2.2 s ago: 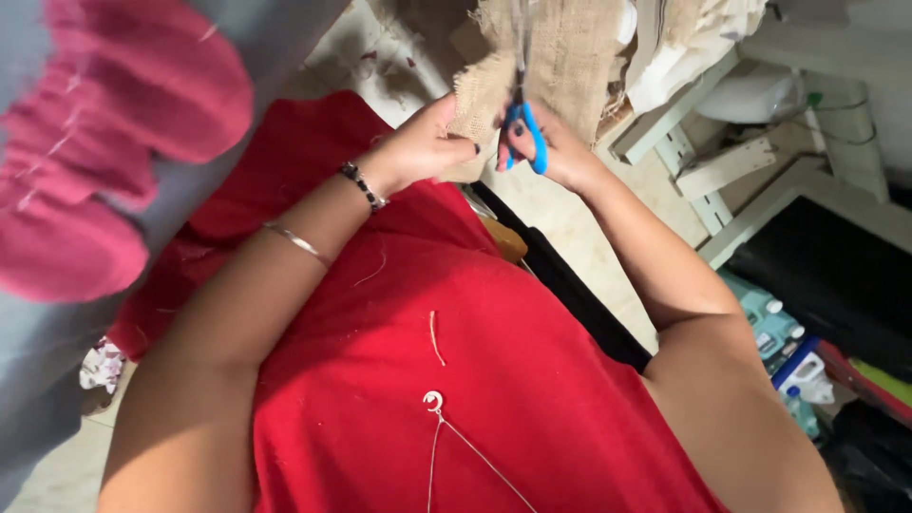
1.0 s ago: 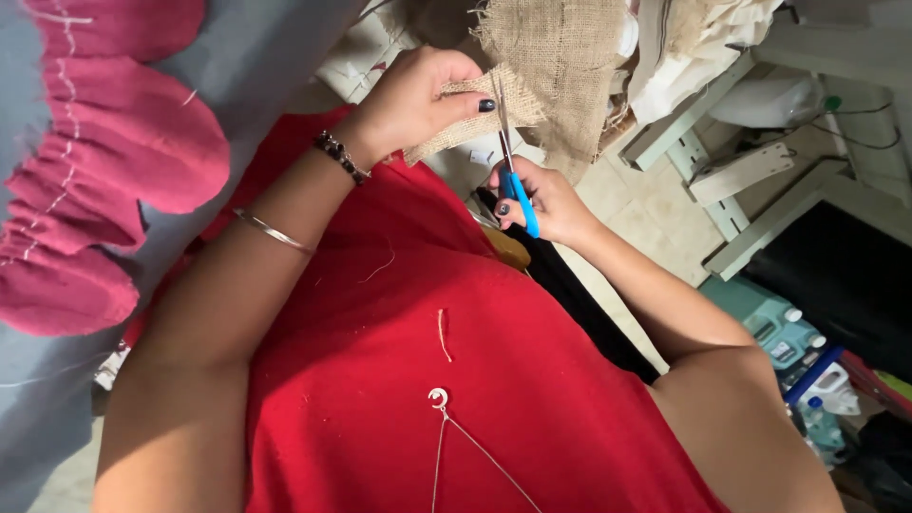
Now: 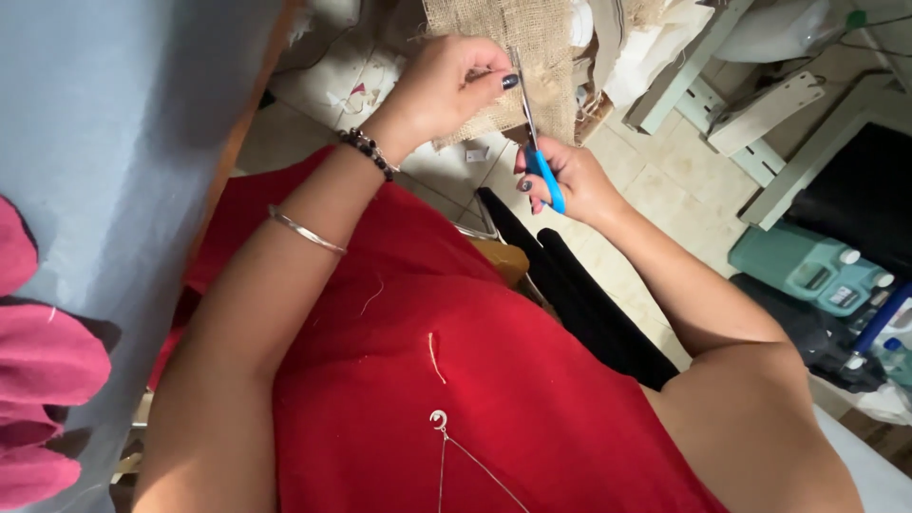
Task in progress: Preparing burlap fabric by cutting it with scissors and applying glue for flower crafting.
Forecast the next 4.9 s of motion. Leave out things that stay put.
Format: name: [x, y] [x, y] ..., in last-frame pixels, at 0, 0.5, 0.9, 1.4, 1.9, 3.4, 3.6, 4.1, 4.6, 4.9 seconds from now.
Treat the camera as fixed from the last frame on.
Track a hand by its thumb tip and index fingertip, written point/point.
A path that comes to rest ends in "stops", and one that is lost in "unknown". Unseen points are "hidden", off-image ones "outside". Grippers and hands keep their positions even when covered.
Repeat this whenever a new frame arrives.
blue-handled scissors: [534, 143] [546, 121] [515, 152] [455, 331] outside outside stops
small burlap strip: [484, 117] [496, 106] [486, 184] outside outside outside outside outside outside outside
left hand: [504, 75]/[506, 84] [518, 66]/[522, 74] [482, 179]/[488, 181] outside/[388, 510] outside outside outside outside outside outside
right hand: [516, 180]/[523, 172] [523, 157]/[532, 157] [507, 205]/[498, 170] [498, 296]/[451, 212] outside outside outside outside [253, 420]/[194, 438] outside

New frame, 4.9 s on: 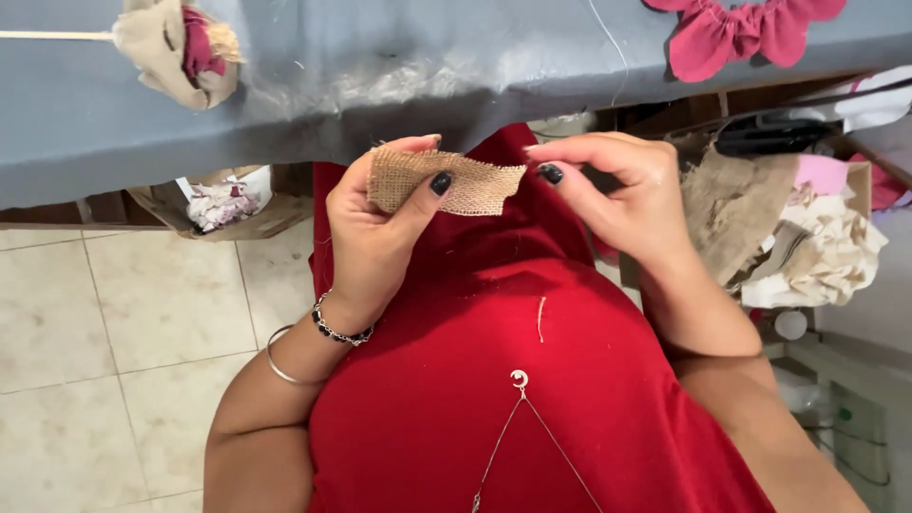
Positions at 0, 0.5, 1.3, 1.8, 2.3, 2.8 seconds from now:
small burlap strip: [446, 184] [450, 189] [432, 177] [431, 176] [361, 197] [483, 6]
left hand: [444, 180]/[431, 148] [450, 183]/[437, 152] [427, 173]/[414, 143] [405, 169]/[415, 146] [279, 202]/[278, 169] [57, 48]/[95, 53]
right hand: [556, 166]/[541, 156] [543, 175]/[530, 173] [666, 141]/[653, 139] [738, 139]/[732, 131] [430, 169]/[405, 149] [536, 23]/outside

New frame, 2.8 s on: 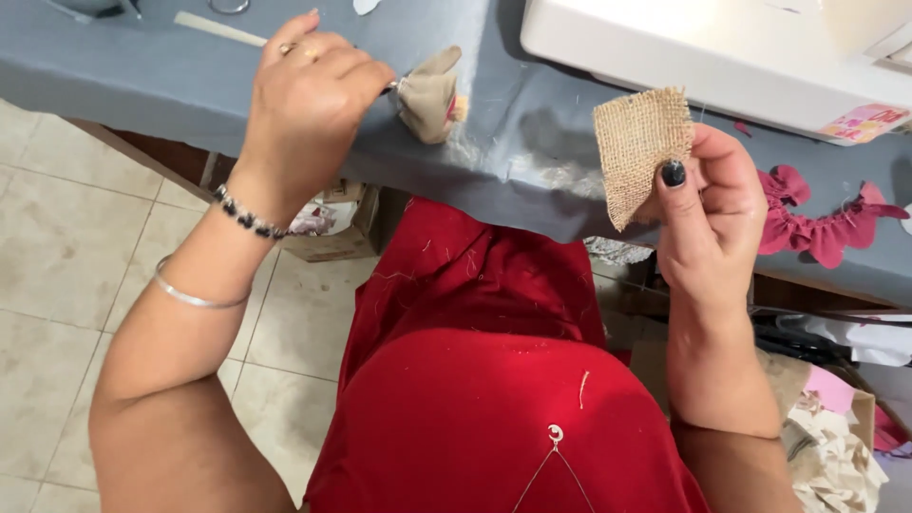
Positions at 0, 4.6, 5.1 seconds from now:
small burlap strip: [641, 150] [563, 134] [577, 149]
fabric flower on a wooden stick: [425, 95] [423, 45] [423, 45]
left hand: [368, 77]/[386, 88] [212, 34]/outside [568, 262]/[594, 163]

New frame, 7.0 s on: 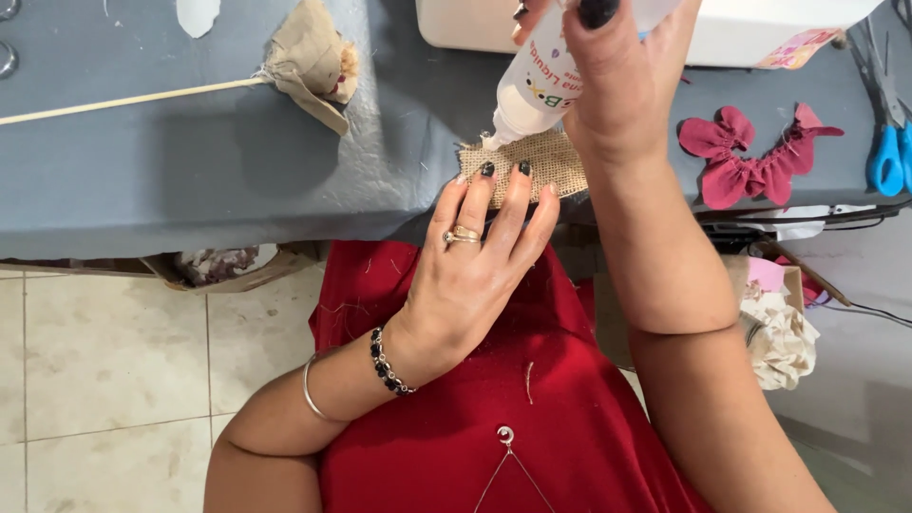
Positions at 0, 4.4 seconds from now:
clear glue bottle: [567, 50] [631, 89]
right hand: outside [651, 47]/outside

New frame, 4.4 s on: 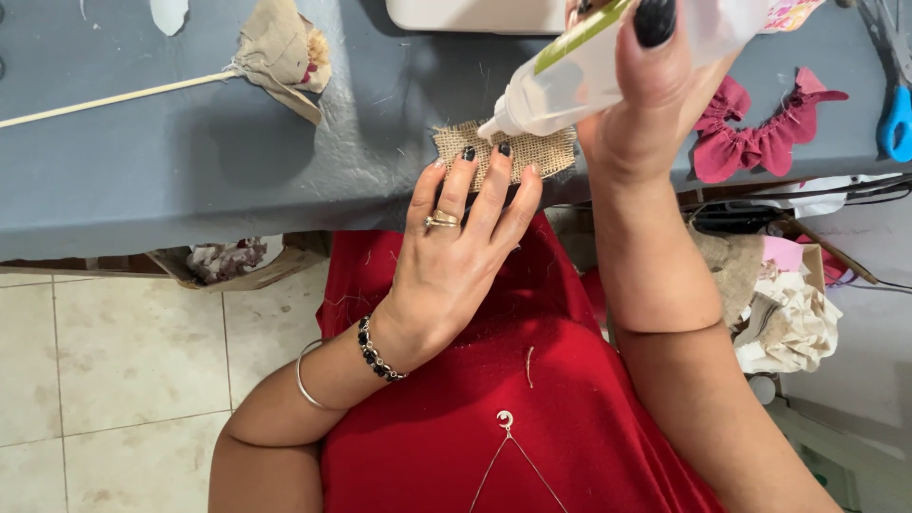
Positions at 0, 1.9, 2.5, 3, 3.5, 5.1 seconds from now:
small burlap strip: [504, 151] [504, 152] [504, 152] [499, 152] [486, 159] [499, 147]
clear glue bottle: [606, 60] hidden hidden [578, 65] [523, 57] hidden

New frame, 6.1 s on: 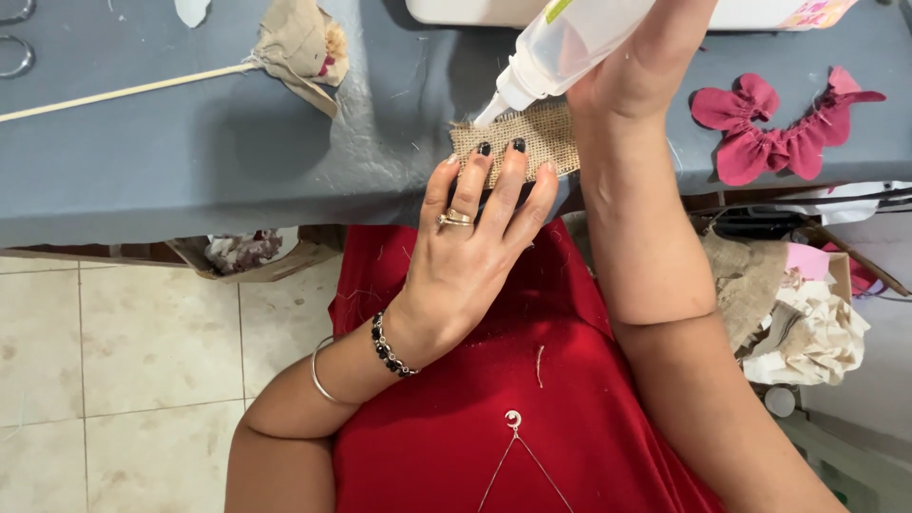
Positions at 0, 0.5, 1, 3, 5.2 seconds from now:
small burlap strip: [516, 144] [518, 145] [510, 153] [497, 157] [519, 144]
left hand: [512, 194]/[545, 169] [512, 195]/[545, 171] [504, 192]/[539, 170] [505, 193]/[523, 172] [496, 194]/[542, 171]

